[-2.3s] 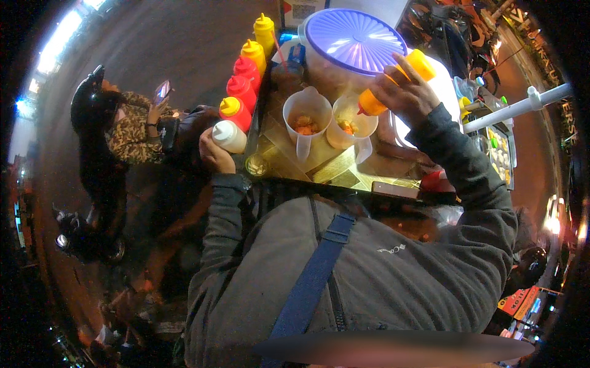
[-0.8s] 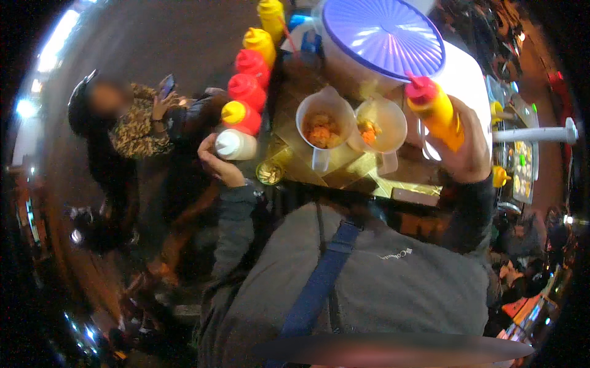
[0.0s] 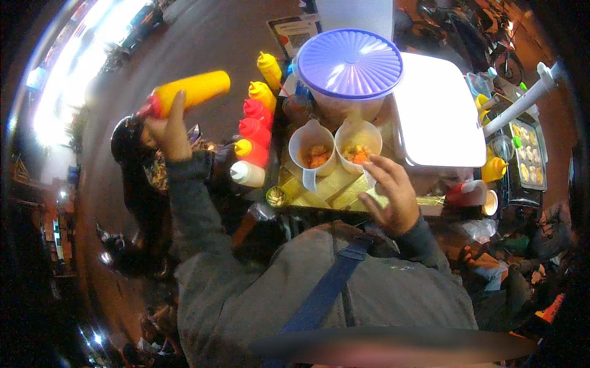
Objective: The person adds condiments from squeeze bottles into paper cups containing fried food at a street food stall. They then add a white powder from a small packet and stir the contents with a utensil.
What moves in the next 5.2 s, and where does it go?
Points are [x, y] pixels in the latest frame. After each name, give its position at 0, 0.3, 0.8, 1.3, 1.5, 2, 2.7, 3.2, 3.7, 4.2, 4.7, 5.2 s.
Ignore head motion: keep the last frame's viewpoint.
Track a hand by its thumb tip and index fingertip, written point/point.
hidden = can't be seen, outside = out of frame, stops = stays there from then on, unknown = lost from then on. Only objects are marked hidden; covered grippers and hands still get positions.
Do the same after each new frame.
yellow squeeze bottle with red cap: [187, 93] [246, 73] [267, 66] [261, 77] [258, 79] [266, 83] stops
yellow squeeze bottle with yellow cap: [262, 96] [262, 96] [262, 96] [262, 96] [262, 96] [261, 97] [200, 71] [197, 112] [301, 176] [402, 140] [393, 109] [372, 102]
left hand: [187, 96]/[165, 92] [244, 69]/[224, 62] [268, 66]/[249, 49] [259, 76]/[258, 71] [252, 75]/[251, 74] [252, 95]/[245, 90] [167, 66]/[164, 70] [164, 110]/[153, 103] [248, 190]/[239, 149] [276, 183]/[262, 165] [236, 187]/[229, 183] [233, 186]/[231, 180]
right hand: [363, 195]/[367, 164] [393, 206]/[399, 185] [399, 202]/[403, 185] [397, 202]/[403, 187] [398, 201]/[405, 188] [446, 208]/[449, 201] [518, 215]/[518, 218] [519, 214]/[517, 219] [499, 199]/[507, 188] [403, 152]/[393, 121] [389, 119]/[378, 111] [372, 109]/[359, 101]

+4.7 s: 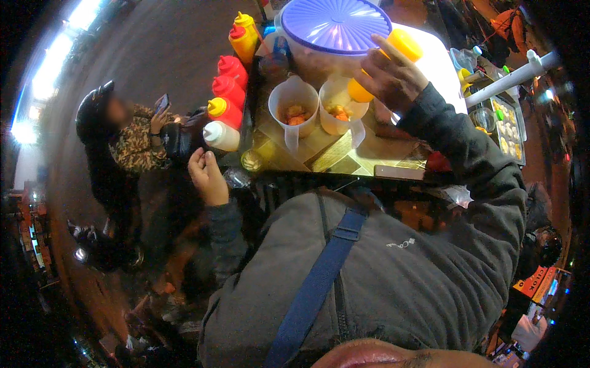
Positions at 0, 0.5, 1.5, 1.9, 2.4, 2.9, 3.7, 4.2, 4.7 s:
yellow squeeze bottle with yellow cap: [384, 66] [366, 56] [314, 56] [314, 57] [309, 54] [379, 52] [239, 78] [209, 35] [232, 43]
left hand: [208, 153]/[200, 150] [204, 153]/[202, 147] [207, 142]/[210, 139] [193, 150]/[192, 145] [176, 160]/[174, 151] [204, 150]/[199, 142] [235, 83]/[201, 62] [211, 37]/[187, 27] [233, 45]/[212, 32]
right hand: [377, 77]/[367, 68] [362, 65]/[349, 56] [318, 58]/[295, 64] [308, 64]/[294, 65] [313, 57]/[293, 61] [374, 60]/[366, 53] [336, 133]/[345, 91] [369, 158]/[370, 140] [380, 152]/[382, 139]

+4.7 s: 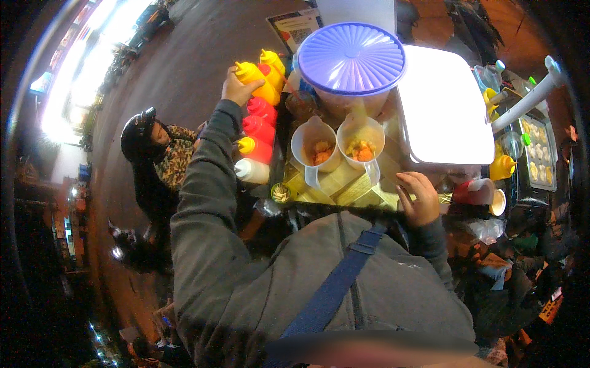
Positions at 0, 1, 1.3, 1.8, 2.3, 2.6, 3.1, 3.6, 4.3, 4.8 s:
yellow squeeze bottle with yellow cap: [257, 83] [261, 97] stops
red squeeze bottle with red cap: [262, 110] [258, 103] [248, 81] [397, 105] [405, 97] [405, 97] [354, 93] [361, 100] [210, 111] [249, 99]
left hand: [262, 82]/[241, 68] [262, 104]/[244, 99] [240, 76]/[227, 66] [268, 131]/[246, 108] [234, 172]/[225, 161] [234, 179]/[227, 168] [235, 185]/[227, 174] [253, 190]/[243, 178] [207, 106]/[183, 103] [253, 94]/[236, 79]
right hand: [400, 188]/[401, 175] [419, 179]/[418, 168] [402, 154]/[407, 128] [394, 115]/[373, 88] [396, 113]/[381, 106] [395, 113]/[381, 106] [348, 109]/[337, 105] [354, 112]/[337, 104] [375, 156]/[381, 121] [395, 172]/[399, 151]

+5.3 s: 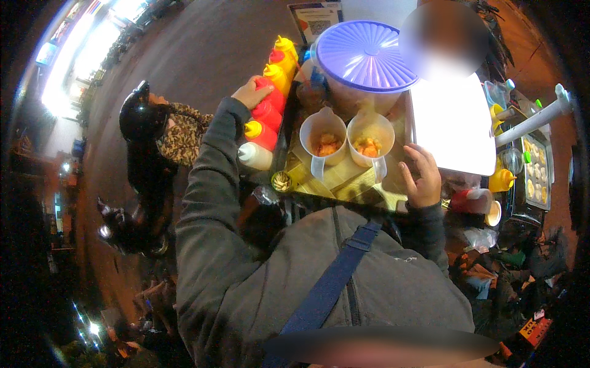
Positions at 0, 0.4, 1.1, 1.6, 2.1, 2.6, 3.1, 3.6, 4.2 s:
red squeeze bottle with red cap: [266, 114] [267, 114] [327, 114] [423, 106] [423, 105] [378, 90] [362, 89] [302, 77] [262, 102]
red squeeze bottle with yellow cap: [260, 134] [260, 134] [260, 133] [260, 133] [259, 131] [226, 129] [246, 186] [238, 208] [236, 217]
left hand: [272, 89]/[261, 76] [272, 116]/[253, 108] [316, 118]/[305, 90] [265, 139]/[246, 125] [263, 131]/[244, 122] [219, 129]/[194, 117] [239, 190]/[217, 173] [230, 214]/[213, 199] [230, 222]/[211, 210]
right hand: [403, 166]/[408, 148] [412, 167]/[416, 152] [348, 137]/[348, 91] [412, 114]/[401, 102] [411, 113]/[400, 102] [377, 100]/[358, 88] [357, 98]/[340, 98] [298, 93]/[295, 61] [257, 112]/[253, 79]

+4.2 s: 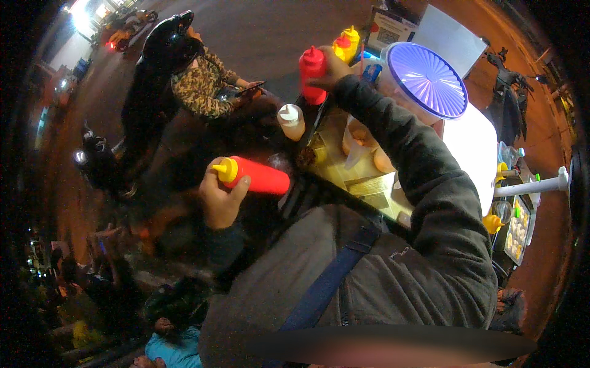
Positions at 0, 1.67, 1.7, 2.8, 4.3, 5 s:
red squeeze bottle with red cap: [313, 75] [314, 89] stops
red squeeze bottle with yellow cap: [252, 176] [420, 104] [419, 103] [447, 113] [300, 96] [303, 104]
translucent white squeeze bottle: [291, 121] [287, 122] [287, 122] [287, 120] [255, 153] [322, 165]
left hand: [245, 178]/[227, 159] [302, 127]/[277, 110] [302, 126]/[277, 109] [302, 126]/[279, 110] [261, 151]/[237, 133] [317, 185]/[310, 147]
right hand: [305, 82]/[314, 52] [413, 113]/[391, 104] [413, 113]/[390, 104] [431, 119]/[426, 108] [299, 105]/[303, 79] [318, 196]/[327, 150]

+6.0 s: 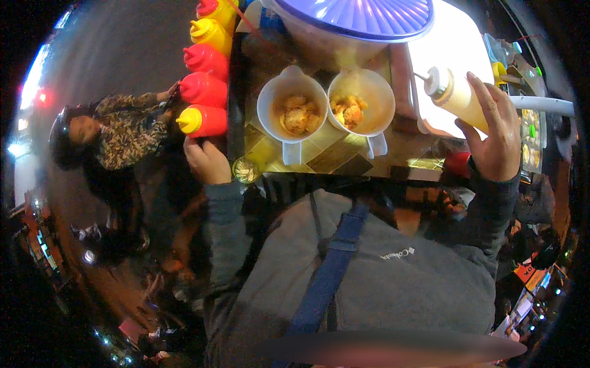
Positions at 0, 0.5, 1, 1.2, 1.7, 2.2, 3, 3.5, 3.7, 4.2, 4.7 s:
translucent white squeeze bottle: [458, 98] [376, 60] [350, 40] [347, 37] [344, 41] [356, 46] [266, 213] [195, 176] [192, 160] [193, 139] [204, 153]
left hand: [205, 141]/[193, 129] [207, 139]/[193, 127] [213, 136]/[197, 124] [215, 136]/[198, 125] [216, 134]/[201, 122] [220, 136]/[194, 121] [292, 210]/[272, 174] [204, 164]/[171, 163] [198, 150]/[169, 148] [207, 132]/[172, 130] [293, 178]/[279, 169]
right hand: [468, 120]/[470, 73] [387, 77]/[353, 42] [346, 67]/[309, 63] [338, 56]/[298, 59] [336, 59]/[311, 58] [345, 59]/[319, 56] [291, 224]/[286, 177] [367, 214]/[367, 186] [397, 205]/[401, 180] [503, 57]/[501, 54] [550, 88]/[552, 93]

